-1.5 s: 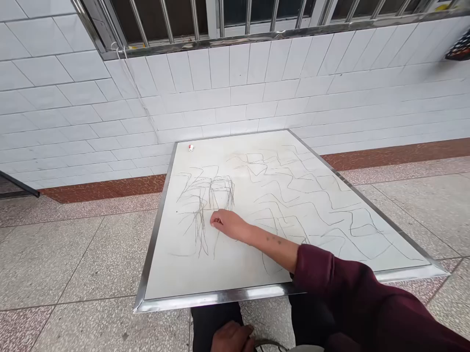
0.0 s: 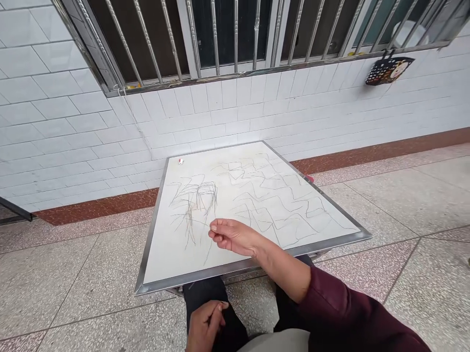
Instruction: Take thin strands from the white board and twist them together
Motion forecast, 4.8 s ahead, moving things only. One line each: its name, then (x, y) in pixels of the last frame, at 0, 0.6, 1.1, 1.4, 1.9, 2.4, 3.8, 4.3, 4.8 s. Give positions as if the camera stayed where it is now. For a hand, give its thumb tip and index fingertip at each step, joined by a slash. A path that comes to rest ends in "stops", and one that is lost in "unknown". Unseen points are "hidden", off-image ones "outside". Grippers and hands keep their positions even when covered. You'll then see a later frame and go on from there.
thin wire-like strand: (210, 244) (273, 304) (268, 287) (273, 289) (276, 290) (270, 289) (255, 289) (244, 298) (242, 303)
left hand: (219, 303)/(226, 308) (230, 274)/(235, 258) (236, 280)/(236, 260) (241, 286)/(248, 261) (243, 284)/(251, 257) (240, 282)/(236, 252) (227, 277)/(220, 260) (230, 278)/(220, 262) (234, 283)/(224, 265)
right hand: (210, 227)/(214, 229) (247, 263)/(246, 263) (252, 270)/(247, 268) (253, 272)/(253, 275) (253, 271)/(252, 273) (252, 269)/(250, 274) (250, 279)/(248, 285) (244, 303)/(248, 310) (244, 308)/(248, 314)

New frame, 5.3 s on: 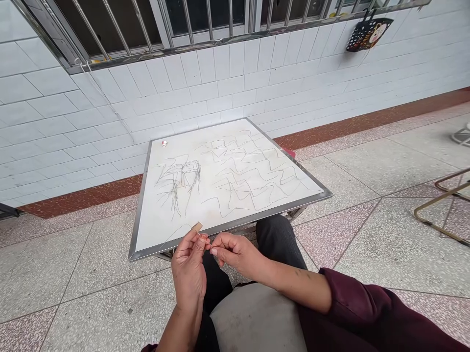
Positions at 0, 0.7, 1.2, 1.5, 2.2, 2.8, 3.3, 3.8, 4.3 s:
left hand: (204, 236)/(197, 226) (208, 239)/(201, 226) (206, 240)/(200, 227) (206, 239)/(200, 226) (205, 239)/(200, 227) (209, 240)/(206, 229) (214, 243)/(211, 231) (214, 244)/(211, 234) (203, 243)/(199, 234)
right hand: (212, 252)/(214, 257) (215, 253)/(212, 256) (216, 253)/(213, 256) (215, 253)/(214, 256) (216, 253)/(216, 255) (222, 252)/(222, 264) (222, 256)/(230, 259) (220, 261)/(229, 267) (217, 253)/(217, 231)

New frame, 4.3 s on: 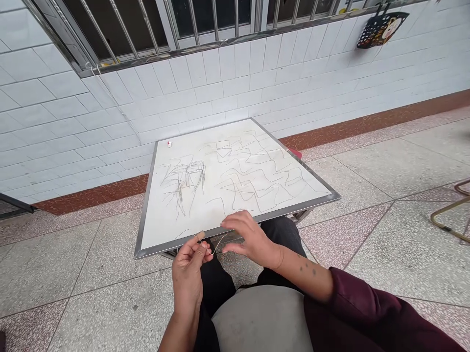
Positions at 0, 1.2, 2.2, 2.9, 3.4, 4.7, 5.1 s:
thin wire-like strand: (216, 248) (216, 252) (222, 251) (222, 246) (219, 255) (221, 229) (223, 201)
left hand: (207, 243)/(203, 234) (219, 253)/(210, 236) (222, 254)/(215, 235) (218, 258)/(211, 241) (224, 255)/(215, 237) (227, 246)/(218, 233) (222, 248)/(221, 238)
right hand: (221, 254)/(221, 232) (218, 244)/(213, 246) (224, 239)/(219, 242) (242, 223)/(237, 224) (228, 255)/(224, 258) (224, 232)/(223, 233) (225, 199)/(224, 201)

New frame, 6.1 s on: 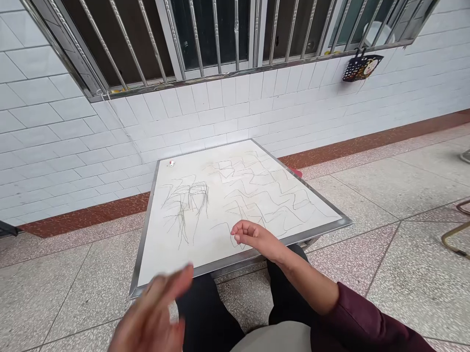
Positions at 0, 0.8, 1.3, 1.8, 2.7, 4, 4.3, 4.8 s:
thin wire-like strand: (233, 237) (229, 260) (234, 259) (230, 267) (234, 276) (232, 278) stops
right hand: (235, 237)/(233, 236) (236, 254)/(231, 249) (239, 253)/(235, 249) (239, 262)/(231, 255) (250, 261)/(245, 254) (229, 281)/(233, 264) (229, 283)/(234, 268) (238, 284)/(238, 271)

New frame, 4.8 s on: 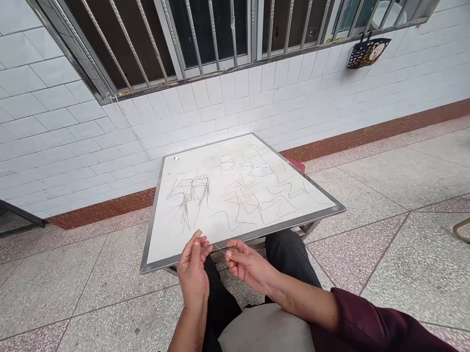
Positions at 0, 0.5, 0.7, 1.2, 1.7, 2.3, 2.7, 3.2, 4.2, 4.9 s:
thin wire-like strand: (220, 250) (221, 248) (221, 249) (225, 247) (223, 249) (235, 234) (234, 230) (225, 229) (225, 219) (225, 219)
left hand: (197, 240)/(198, 233) (194, 241)/(200, 232) (194, 241)/(200, 232) (195, 243)/(201, 232) (199, 242)/(210, 234) (215, 253)/(217, 246) (218, 269)/(220, 264) (216, 270)/(220, 267) (216, 271)/(221, 269) (221, 277)/(227, 280)
right hand: (227, 254)/(229, 247) (227, 252)/(231, 246) (227, 251)/(230, 247) (233, 244)/(234, 241) (228, 252)/(226, 252) (240, 232)/(238, 232) (236, 230)/(235, 229) (225, 234)/(226, 235) (218, 247)/(215, 246) (237, 269)/(234, 271)

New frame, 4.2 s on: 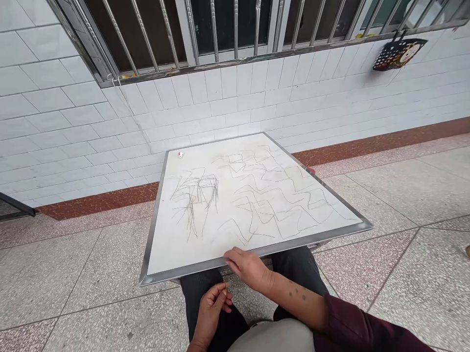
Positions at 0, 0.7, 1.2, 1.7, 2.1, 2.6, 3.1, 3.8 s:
thin wire-like strand: hidden hidden (174, 210) (179, 204) (178, 207) (173, 207) (170, 205) (186, 217)
left hand: (227, 290)/(231, 285) (233, 298)/(238, 299) (175, 222)/(178, 216) (177, 211)/(183, 203) (176, 211)/(182, 205) (166, 212)/(176, 204) (164, 207)/(172, 199) (167, 207)/(162, 199)
right hand: (230, 261)/(226, 259) (249, 286)/(245, 288) (264, 280)/(260, 284) (263, 279)/(259, 284) (263, 279)/(260, 285) (264, 279)/(260, 284) (265, 279)/(261, 284) (266, 269)/(261, 272)

